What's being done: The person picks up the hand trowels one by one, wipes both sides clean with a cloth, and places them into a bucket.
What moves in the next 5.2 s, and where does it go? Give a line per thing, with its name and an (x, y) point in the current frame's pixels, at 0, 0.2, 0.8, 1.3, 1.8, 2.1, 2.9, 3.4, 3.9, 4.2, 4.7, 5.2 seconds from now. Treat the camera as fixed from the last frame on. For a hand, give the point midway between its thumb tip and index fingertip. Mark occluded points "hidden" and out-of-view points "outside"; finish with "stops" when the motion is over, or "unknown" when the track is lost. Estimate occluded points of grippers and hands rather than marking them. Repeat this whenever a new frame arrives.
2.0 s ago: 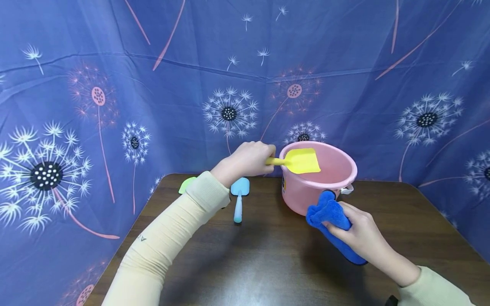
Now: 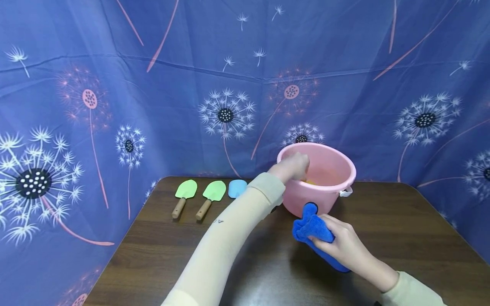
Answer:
yellow plastic trowel: (310, 182) hidden hidden hidden hidden hidden (290, 173) stops
light blue trowel: (237, 190) (237, 190) (237, 190) (237, 190) (237, 190) (237, 190) (237, 190) (237, 190) (236, 200) (236, 199) (235, 198) (233, 196)
left hand: (309, 176) (308, 178) (305, 177) (303, 174) (306, 172) (304, 169) (264, 180) (242, 200) (240, 209) (242, 210) (240, 210) (234, 209)
right hand: (316, 233) (315, 232) (314, 231) (317, 228) (321, 227) (322, 227) (324, 230) (324, 235) (322, 241) stops

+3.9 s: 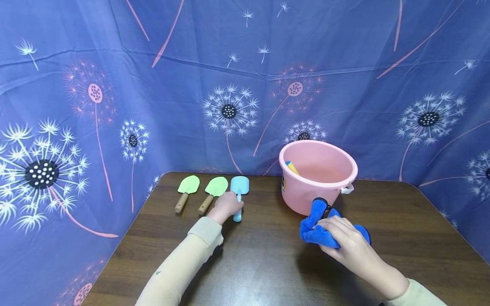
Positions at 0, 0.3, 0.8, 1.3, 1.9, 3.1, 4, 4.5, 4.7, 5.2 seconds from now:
blue cleaning cloth: (324, 231) (324, 231) (324, 232) (325, 232) (325, 232) (332, 224) (333, 205) (322, 203) (318, 205) (315, 210)
light blue trowel: (239, 196) (240, 195) (238, 193) (236, 192) (234, 191) (242, 187) (268, 210) (280, 218) stops
left hand: (242, 206) (244, 206) (242, 206) (236, 205) (233, 199) (230, 198) (249, 218) (261, 224) (266, 225) (274, 224)
right hand: (323, 237) (323, 237) (324, 236) (325, 236) (326, 236) (332, 229) (332, 211) (318, 211) (314, 214) (305, 222)

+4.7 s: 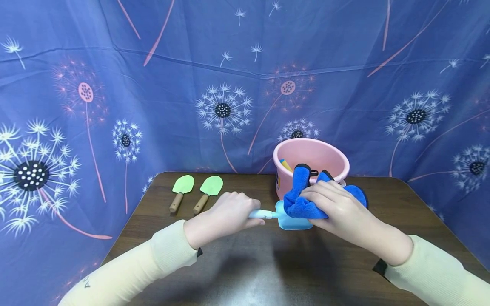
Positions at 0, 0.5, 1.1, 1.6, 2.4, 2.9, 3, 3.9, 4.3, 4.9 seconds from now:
blue cleaning cloth: (312, 201) (308, 206) (307, 211) (311, 213) (319, 215) (322, 219) (322, 221) (335, 216) (330, 205) (308, 206)
light blue trowel: (279, 215) (277, 213) (276, 216) (280, 217) (274, 221) (267, 227) (266, 227) (259, 223) (265, 223) (275, 222)
left hand: (261, 222) (269, 221) (268, 223) (266, 224) (255, 227) (246, 232) (245, 233) (240, 230) (245, 229) (256, 228)
right hand: (308, 210) (299, 218) (296, 225) (305, 224) (308, 227) (314, 230) (315, 231) (328, 220) (324, 211) (301, 217)

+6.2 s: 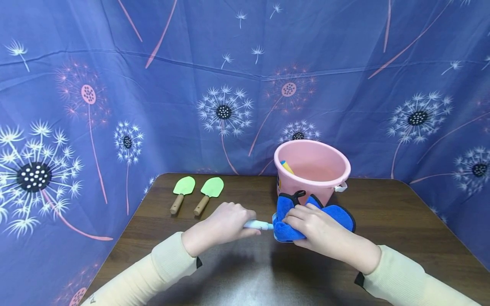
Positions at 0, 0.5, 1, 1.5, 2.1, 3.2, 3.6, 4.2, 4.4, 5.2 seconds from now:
blue cleaning cloth: (302, 219) (308, 221) (316, 222) (321, 225) (329, 230) (321, 202) (313, 198) (302, 209) (300, 213) (304, 218)
light blue trowel: (273, 227) (273, 228) (269, 230) (264, 232) (256, 223) (259, 222) (266, 223) (273, 223) stops
left hand: (258, 233) (255, 233) (250, 235) (245, 237) (236, 230) (240, 228) (249, 228) (257, 227) stops
right hand: (291, 236) (297, 236) (303, 237) (308, 238) (315, 240) (312, 211) (304, 208) (293, 222) (290, 227) (290, 233)

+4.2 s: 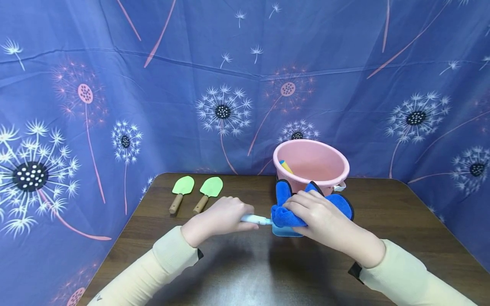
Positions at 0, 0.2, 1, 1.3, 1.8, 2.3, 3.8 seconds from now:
blue cleaning cloth: (301, 209) (299, 213) (304, 218) (307, 219) (317, 219) (325, 220) (325, 234)
light blue trowel: (272, 223) (271, 223) (274, 224) (274, 224) (273, 225) (270, 224) (267, 202)
left hand: (256, 227) (257, 228) (258, 229) (256, 230) (254, 229) (252, 229) (246, 209)
right hand: (292, 222) (290, 226) (290, 233) (293, 235) (303, 234) (314, 230) (324, 226)

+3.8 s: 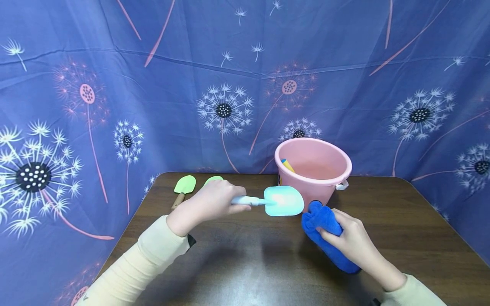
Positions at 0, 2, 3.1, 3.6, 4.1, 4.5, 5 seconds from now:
blue cleaning cloth: (327, 233) hidden hidden (315, 241) (320, 240) stops
light blue trowel: (268, 201) (293, 209) (283, 212) (280, 215) (274, 219) (268, 220) (262, 218)
left hand: (248, 208) (271, 214) (264, 218) (259, 221) (254, 224) (248, 226) (241, 224)

